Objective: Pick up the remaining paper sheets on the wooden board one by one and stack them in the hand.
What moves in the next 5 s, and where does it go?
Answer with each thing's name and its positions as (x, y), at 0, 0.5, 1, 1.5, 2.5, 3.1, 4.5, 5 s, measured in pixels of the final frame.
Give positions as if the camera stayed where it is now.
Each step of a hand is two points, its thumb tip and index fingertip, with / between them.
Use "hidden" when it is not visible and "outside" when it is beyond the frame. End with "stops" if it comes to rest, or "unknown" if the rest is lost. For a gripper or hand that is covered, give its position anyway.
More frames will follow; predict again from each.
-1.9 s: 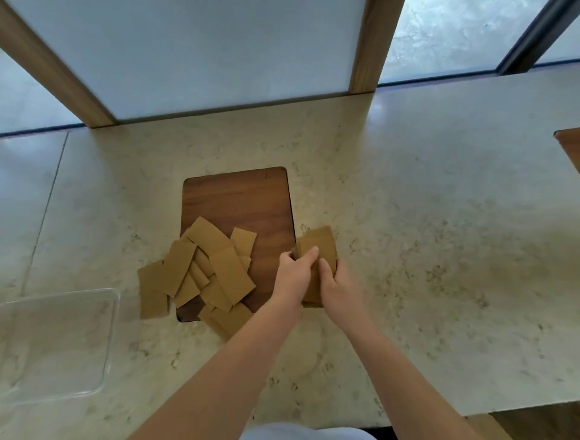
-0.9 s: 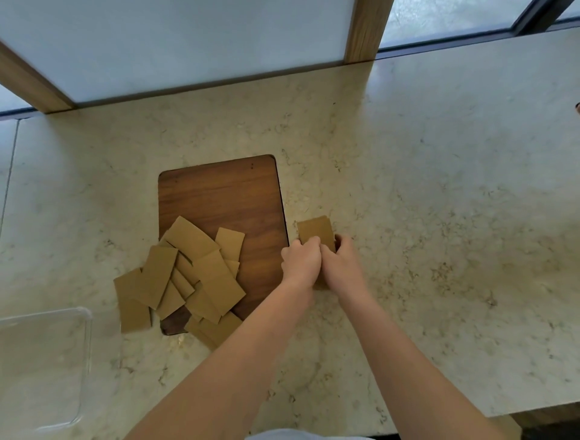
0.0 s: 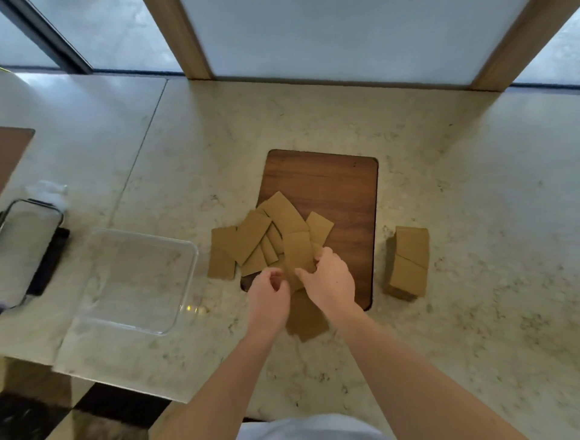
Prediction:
brown paper sheet: (299, 258) (298, 265) (259, 320) (251, 310) hidden hidden hidden hidden
brown paper sheet: hidden hidden hidden (293, 277) (265, 301) (248, 326) hidden hidden
brown paper sheet: (311, 319) (311, 319) (311, 319) (311, 319) (311, 319) (302, 310) (234, 326) hidden
brown paper sheet: (279, 307) (279, 307) (279, 307) (279, 307) (279, 307) (279, 307) (281, 311) (258, 306)
left hand: (283, 280)/(282, 272) (258, 249)/(281, 263) (269, 321)/(289, 301) (258, 301)/(272, 291) (242, 262)/(271, 266) (248, 293)/(260, 290) (235, 289)/(251, 293) (257, 280)/(268, 266)
right hand: (296, 266)/(316, 257) (309, 260)/(307, 267) (260, 265)/(263, 256) (292, 268)/(312, 251) (292, 289)/(297, 277) (297, 301)/(299, 310) (278, 300)/(274, 305) (279, 305)/(257, 301)

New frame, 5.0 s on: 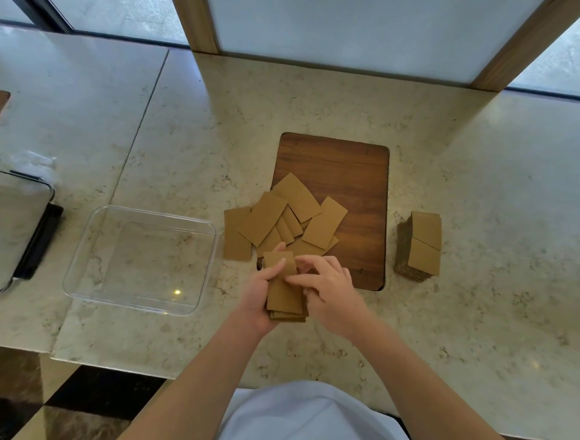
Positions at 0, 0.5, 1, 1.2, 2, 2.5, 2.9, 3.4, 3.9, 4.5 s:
brown paper sheet: (324, 222) (319, 214) (329, 231) (303, 256) (275, 271) hidden hidden hidden hidden hidden
brown paper sheet: (311, 247) (311, 247) (311, 247) (311, 247) (304, 255) (286, 273) (276, 275) (278, 270) hidden hidden
brown paper sheet: (297, 197) (297, 197) (297, 197) (297, 197) (297, 197) (297, 197) (299, 202) (295, 202) (290, 269) (262, 268)
left hand: (285, 258)/(293, 245) (279, 238)/(292, 241) (288, 239)/(297, 244) (303, 241)/(297, 238) (275, 247)/(284, 249) (288, 250)/(294, 248) (259, 238)/(281, 245) (274, 236)/(287, 243) (295, 238)/(309, 236) (271, 240)/(275, 237)
right hand: (308, 282)/(284, 279) (305, 235)/(334, 189) (344, 226)/(341, 228) (312, 259)/(315, 261) (304, 250)/(321, 252) (284, 278)/(282, 293) (295, 205)/(322, 206) (302, 210)/(303, 211) (317, 260)/(299, 259) (256, 218)/(278, 195)

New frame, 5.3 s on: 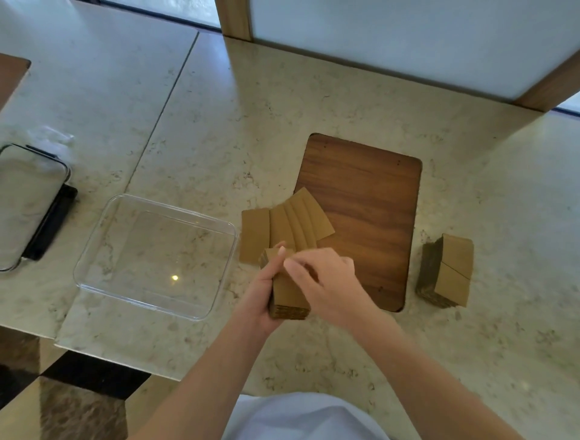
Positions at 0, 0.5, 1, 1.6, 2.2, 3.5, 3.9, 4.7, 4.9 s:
brown paper sheet: (289, 283) (261, 306) hidden hidden hidden hidden hidden hidden hidden
brown paper sheet: (255, 236) (254, 239) (279, 277) (276, 291) (263, 293) hidden hidden hidden hidden
brown paper sheet: (315, 214) (315, 214) (315, 214) (315, 214) (286, 236) (279, 268) (276, 281) hidden hidden
brown paper sheet: (303, 221) (303, 221) (303, 221) hidden hidden (293, 213) (296, 216) (283, 265) (279, 269)
brown paper sheet: (282, 227) (282, 227) (282, 227) (282, 227) (282, 227) (282, 227) (283, 222) (285, 215) (279, 209)
left hand: (286, 247)/(299, 247) (240, 266)/(266, 269) (249, 254)/(298, 265) (258, 254)/(283, 253) (245, 252)/(266, 255) (250, 229)/(279, 234) (253, 238)/(277, 246) (270, 227)/(283, 237) (260, 230)/(276, 238)
right hand: (287, 258)/(283, 276) (251, 239)/(262, 204) (290, 284)/(277, 267) (285, 242)/(288, 219) (282, 223)/(288, 215) (281, 222)/(302, 212) (282, 207)/(294, 223) (292, 231)/(308, 221) (291, 212)/(302, 223)

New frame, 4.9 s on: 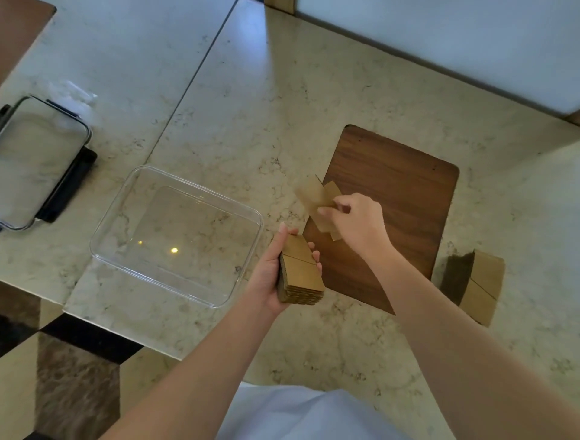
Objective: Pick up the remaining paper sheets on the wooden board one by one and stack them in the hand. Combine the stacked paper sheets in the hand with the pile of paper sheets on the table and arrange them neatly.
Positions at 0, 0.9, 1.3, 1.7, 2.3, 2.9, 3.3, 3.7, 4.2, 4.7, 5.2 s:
stack of brown paper sheets: (478, 287) (478, 287) (478, 287) (478, 287) (478, 287) (478, 287) (478, 287) (481, 280) (487, 285) (492, 290) (487, 284)
brown paper sheet: (316, 205) (323, 262) (317, 270) hidden hidden hidden hidden hidden hidden hidden hidden
brown paper sheet: (334, 207) (331, 208) (337, 207) (353, 286) (447, 320) (481, 341) (527, 308) hidden hidden hidden hidden
left hand: (289, 224)/(304, 234) (300, 226)/(311, 237) (295, 226)/(309, 238) (363, 255)/(362, 241) (457, 296)/(460, 256) (496, 296)/(505, 297) (532, 286)/(502, 284) (513, 278)/(480, 261) (531, 291)/(479, 267) (536, 299)/(492, 278) (517, 293)/(479, 275)
right hand: (321, 208)/(331, 221) (320, 222)/(349, 205) (334, 216)/(340, 237) (370, 282)/(347, 246) (472, 303)/(449, 272) (515, 318)/(491, 293) (554, 299)/(524, 293) (527, 284)/(501, 287) (528, 285)/(499, 285) (521, 291)/(498, 290) (534, 286)/(494, 278)

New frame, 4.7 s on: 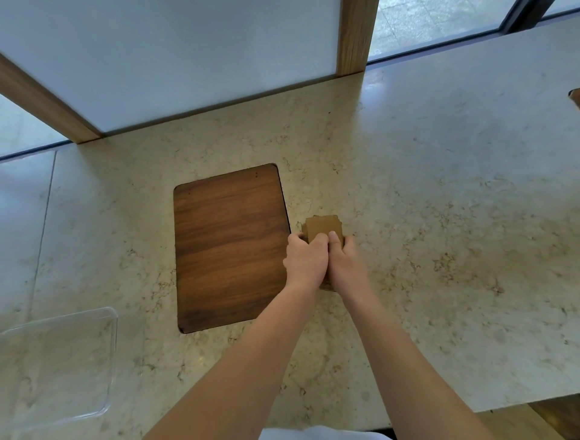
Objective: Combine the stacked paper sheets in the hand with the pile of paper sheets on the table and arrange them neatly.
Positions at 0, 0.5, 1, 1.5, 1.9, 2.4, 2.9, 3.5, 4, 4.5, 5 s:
stack of brown paper sheets: (324, 243) (318, 241) (321, 243) (319, 244) (321, 244) (324, 249) (317, 256) (295, 270) (250, 287) (245, 289) (244, 291)
left hand: (328, 236)/(312, 235) (322, 239)/(308, 238) (321, 224)/(315, 238) (315, 223)/(317, 231) (329, 211)/(294, 188) (323, 249)/(326, 233) (313, 260)/(314, 233) (291, 283)/(281, 252) (255, 317)/(218, 273) (254, 319)/(218, 273) (246, 322)/(205, 272)
right hand: (333, 232)/(330, 240) (329, 224)/(327, 231) (326, 221)/(333, 224) (316, 223)/(329, 219) (329, 256)/(368, 263) (309, 259)/(339, 269) (301, 278)/(340, 264) (296, 304)/(330, 248) (258, 317)/(265, 246) (245, 326)/(261, 250) (255, 326)/(258, 251)

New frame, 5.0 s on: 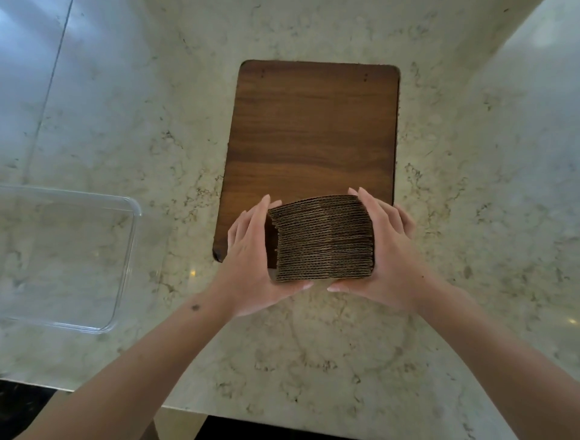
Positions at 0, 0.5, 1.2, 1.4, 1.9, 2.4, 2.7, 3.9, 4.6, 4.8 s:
stack of brown paper sheets: (324, 238) (323, 237) (326, 233) (327, 231) (326, 233) (325, 235) (327, 241) (318, 231) (323, 217) (321, 216)
left hand: (316, 279)/(273, 193) (324, 273)/(276, 200) (326, 274)/(285, 197) (325, 273)/(288, 197) (324, 274)/(283, 200) (310, 274)/(293, 197) (341, 265)/(309, 188) (312, 272)/(299, 190) (323, 261)/(280, 187) (322, 262)/(279, 181)
right hand: (325, 287)/(356, 188) (322, 277)/(359, 192) (329, 274)/(341, 197) (335, 283)/(353, 186) (328, 276)/(349, 186) (329, 277)/(345, 191) (326, 274)/(334, 192) (323, 273)/(328, 186) (328, 259)/(355, 167) (323, 256)/(351, 168)

